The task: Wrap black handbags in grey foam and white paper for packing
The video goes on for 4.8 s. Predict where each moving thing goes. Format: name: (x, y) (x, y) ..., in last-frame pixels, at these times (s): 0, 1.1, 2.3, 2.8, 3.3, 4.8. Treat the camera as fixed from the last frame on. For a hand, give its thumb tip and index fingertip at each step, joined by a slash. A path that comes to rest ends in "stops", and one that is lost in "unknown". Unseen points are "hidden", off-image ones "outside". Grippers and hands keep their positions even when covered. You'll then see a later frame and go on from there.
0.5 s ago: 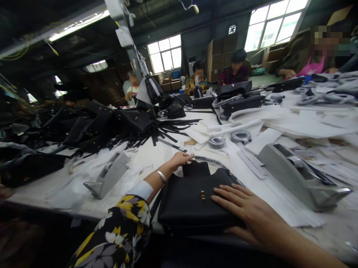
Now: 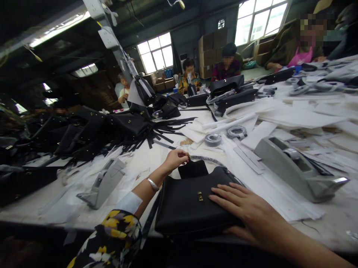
black handbag: (197, 201) (197, 195) hidden hidden (189, 198) (195, 172)
grey foam sheet: hidden hidden hidden hidden (201, 173) (193, 186)
left hand: (190, 157)/(190, 157) (190, 233)/(205, 219) unknown
right hand: (227, 222)/(210, 197) (221, 223)/(203, 206) unknown

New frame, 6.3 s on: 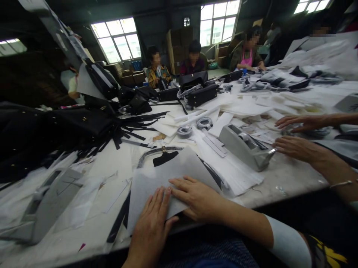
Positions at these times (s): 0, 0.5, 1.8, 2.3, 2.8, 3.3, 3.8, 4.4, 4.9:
right hand: (182, 211)/(168, 190) (193, 204)/(174, 190) (191, 216)/(177, 198) (189, 199)/(174, 191) (188, 197)/(175, 194) (190, 198)/(176, 194) (194, 196)/(174, 190) (195, 195)/(176, 186) (184, 174)/(176, 169)

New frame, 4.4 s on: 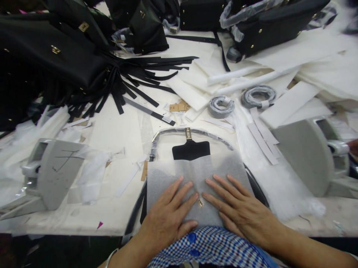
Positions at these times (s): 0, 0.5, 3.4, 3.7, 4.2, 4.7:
black handbag: (193, 171) (193, 171) (191, 162) (196, 178) (198, 184) (199, 198)
grey foam sheet: (196, 190) (194, 182) (200, 182) (205, 195) (204, 199) (207, 201)
left hand: (195, 221)/(197, 195) (188, 201)/(187, 179) unknown
right hand: (225, 207)/(204, 195) (218, 182)/(205, 171) (207, 167)/(212, 163) (211, 175)/(206, 160) (208, 177)/(199, 160) (198, 172)/(187, 165)

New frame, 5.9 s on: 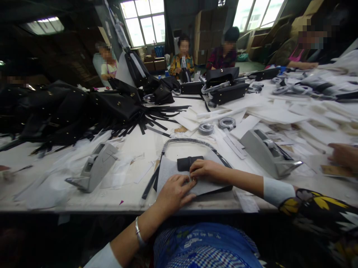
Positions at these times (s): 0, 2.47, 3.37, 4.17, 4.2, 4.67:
grey foam sheet: (190, 177) (172, 171) stops
white rectangular foam pad: (245, 127) (247, 119) (185, 177) (193, 177) stops
left hand: (194, 197)/(197, 182) (191, 194)/(195, 181) (192, 196)/(193, 185) (200, 199)/(199, 175) (199, 198)/(199, 174) unknown
right hand: (195, 176)/(190, 179) (247, 103)/(250, 98) (196, 181)/(184, 176) (195, 188)/(185, 179) (196, 187)/(185, 180) (213, 121)/(212, 117)

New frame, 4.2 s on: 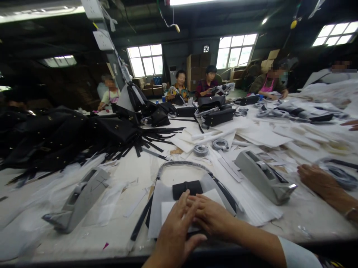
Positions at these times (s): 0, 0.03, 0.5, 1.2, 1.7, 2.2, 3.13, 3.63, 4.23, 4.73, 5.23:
grey foam sheet: (165, 203) (165, 203) (165, 203) (165, 203) (171, 200) (169, 202) (173, 201) (173, 201) (173, 201) (169, 199) (166, 197)
white rectangular foam pad: (190, 207) (190, 206) (191, 205) (191, 204) (192, 202) (191, 202) (190, 208) (192, 206) (191, 208) (182, 205) (177, 199)
long white wrapping strip: hidden hidden (218, 138) (217, 136) (210, 243) (221, 222) hidden hidden hidden (215, 226) hidden
right hand: (193, 222)/(181, 211) (193, 220)/(182, 211) (207, 143)/(205, 140) (218, 140)/(215, 135) (214, 248)/(204, 241) (199, 238)/(189, 234) (221, 212)/(211, 206) (231, 222)/(221, 214) (238, 227)/(231, 220) (219, 223)/(218, 217) (250, 196)/(245, 194)

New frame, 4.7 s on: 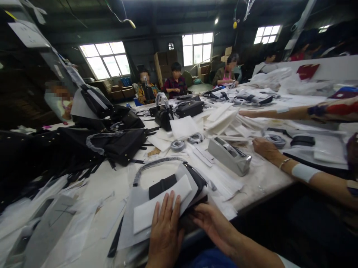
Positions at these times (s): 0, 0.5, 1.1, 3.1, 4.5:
white rectangular foam pad: (162, 204) (156, 199) (156, 199) (166, 203) (166, 201)
long white wrapping strip: (193, 212) hidden hidden hidden (181, 164)
left hand: (175, 217)/(179, 197) (165, 209)/(169, 191) (163, 207)/(166, 189) (178, 214)/(182, 197) (175, 211)/(181, 196)
right hand: (196, 209)/(195, 203) (220, 175)/(217, 175) (224, 169)/(224, 172) unknown

